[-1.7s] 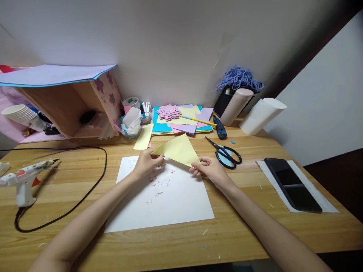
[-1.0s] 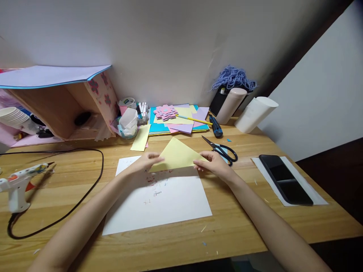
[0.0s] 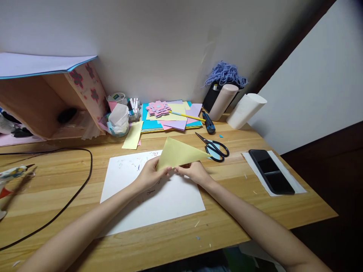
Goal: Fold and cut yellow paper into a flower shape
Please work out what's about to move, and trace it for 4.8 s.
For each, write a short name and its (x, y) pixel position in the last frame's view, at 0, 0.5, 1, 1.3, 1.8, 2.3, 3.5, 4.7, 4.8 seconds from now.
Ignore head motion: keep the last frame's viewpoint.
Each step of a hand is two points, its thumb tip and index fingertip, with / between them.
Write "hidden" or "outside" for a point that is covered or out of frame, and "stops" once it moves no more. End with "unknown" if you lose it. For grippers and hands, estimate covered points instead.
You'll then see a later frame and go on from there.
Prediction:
square yellow paper sheet: (178, 153) (172, 150) (172, 153) (172, 155) (179, 147) (168, 150) (174, 162) stops
left hand: (172, 167)/(171, 165) (167, 164)/(166, 162) (167, 165)/(166, 161) (168, 169)/(167, 163) (155, 157)/(152, 151) (159, 149)/(169, 151) (172, 194)/(177, 167) (167, 165)/(167, 161) (166, 164)/(167, 157)
right hand: (176, 168)/(176, 168) (195, 151)/(197, 153) (195, 151)/(193, 148) (191, 156)/(192, 156) (196, 151)/(199, 152) (188, 157)/(190, 160) (186, 164)/(180, 162) (186, 159)/(189, 165) (185, 159)/(187, 164)

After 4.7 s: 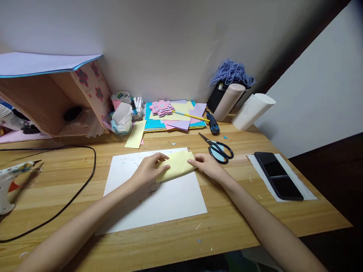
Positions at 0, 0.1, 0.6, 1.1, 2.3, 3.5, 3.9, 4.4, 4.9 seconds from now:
square yellow paper sheet: (177, 165) (177, 165) (174, 172) (179, 169) (166, 166) (165, 168) (167, 164) (167, 158) (168, 154)
left hand: (169, 166)/(169, 161) (169, 164)/(169, 157) (172, 172)/(165, 173) (178, 169)/(180, 168) (165, 146)/(161, 155) (168, 147)/(168, 155) (170, 153)/(171, 158) stops
right hand: (189, 160)/(192, 166) (188, 160)/(190, 165) (185, 158)/(187, 160) (183, 160)/(180, 162) (172, 148)/(176, 153) (176, 142)/(176, 154) (175, 144)/(177, 153) (171, 151)/(174, 155) (172, 152)/(170, 154)

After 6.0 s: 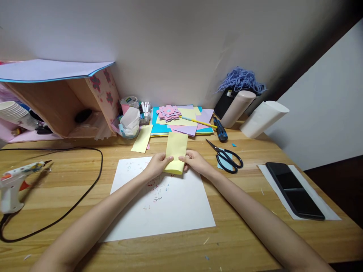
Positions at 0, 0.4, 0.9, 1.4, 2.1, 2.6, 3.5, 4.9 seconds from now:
square yellow paper sheet: (176, 153) (177, 150) (176, 149) (177, 149) (178, 150) (183, 144) (181, 144) (174, 147)
right hand: (177, 158)/(176, 157) (177, 158)/(177, 156) (177, 163)/(175, 158) (177, 168)/(175, 162) (181, 164)/(179, 166) (177, 158)/(177, 162) (190, 149)/(192, 153) (183, 152)/(185, 153)

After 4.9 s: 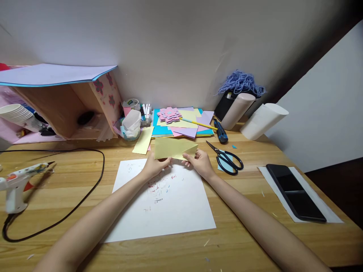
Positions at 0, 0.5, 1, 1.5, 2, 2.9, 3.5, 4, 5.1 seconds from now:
square yellow paper sheet: (175, 149) (179, 146) (181, 144) (176, 151) (168, 155) (177, 161) (177, 152) (177, 153) (176, 171)
left hand: (173, 158)/(171, 161) (164, 152)/(163, 156) (156, 149)/(159, 148) (166, 148)/(171, 155) (164, 152)/(173, 148) (169, 162)/(171, 151) (171, 164)/(174, 154) (170, 160)/(176, 153) (179, 168)/(177, 170)
right hand: (183, 154)/(186, 155) (185, 151)/(188, 153) (188, 150)/(191, 152) (186, 156)/(184, 156) (182, 163)/(183, 164) (189, 172)/(185, 163) (190, 161)/(188, 158) (190, 156)/(190, 154) (186, 160)/(188, 150)

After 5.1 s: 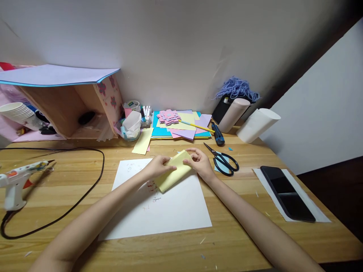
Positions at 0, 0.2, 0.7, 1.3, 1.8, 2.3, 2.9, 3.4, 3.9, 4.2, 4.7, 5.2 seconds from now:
square yellow paper sheet: (175, 171) (176, 168) (176, 169) (177, 169) (178, 168) (176, 163) stops
left hand: (178, 168)/(175, 170) (176, 163)/(174, 168) (177, 162)/(173, 169) (178, 161)/(177, 169) (177, 160)/(176, 169) (173, 157)/(170, 166) (171, 157)/(170, 165) stops
right hand: (184, 161)/(186, 151) (185, 158)/(185, 155) (184, 159)/(187, 161) (184, 157)/(187, 161) (184, 157)/(187, 161) (179, 163)/(180, 162) (179, 167)/(178, 164) (182, 161)/(183, 162) (181, 168)/(181, 169) (185, 166)/(185, 169) (195, 152)/(194, 154) (179, 168)/(179, 169)

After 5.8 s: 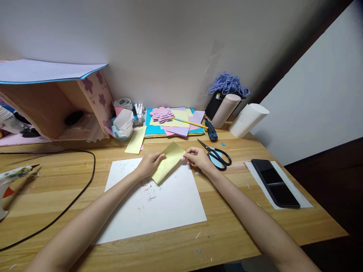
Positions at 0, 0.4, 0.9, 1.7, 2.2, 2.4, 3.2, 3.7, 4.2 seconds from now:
square yellow paper sheet: (168, 162) (169, 170) (169, 171) (172, 151) (167, 151) (168, 150) (170, 148) (170, 148) (177, 145)
left hand: (165, 155)/(164, 162) (168, 161)/(164, 169) (169, 161)/(163, 169) (178, 163)/(174, 170) (170, 155)/(168, 166) (165, 152)/(165, 163) (172, 160)/(172, 163) (160, 155)/(160, 158) (149, 144)/(151, 149)
right hand: (184, 155)/(186, 157) (180, 155)/(179, 156) (181, 155)/(180, 157) (187, 148)/(188, 152) (183, 151)/(183, 155) (183, 152)/(183, 156) (186, 149)/(186, 152) (185, 150)/(185, 155) (191, 147)/(190, 149)

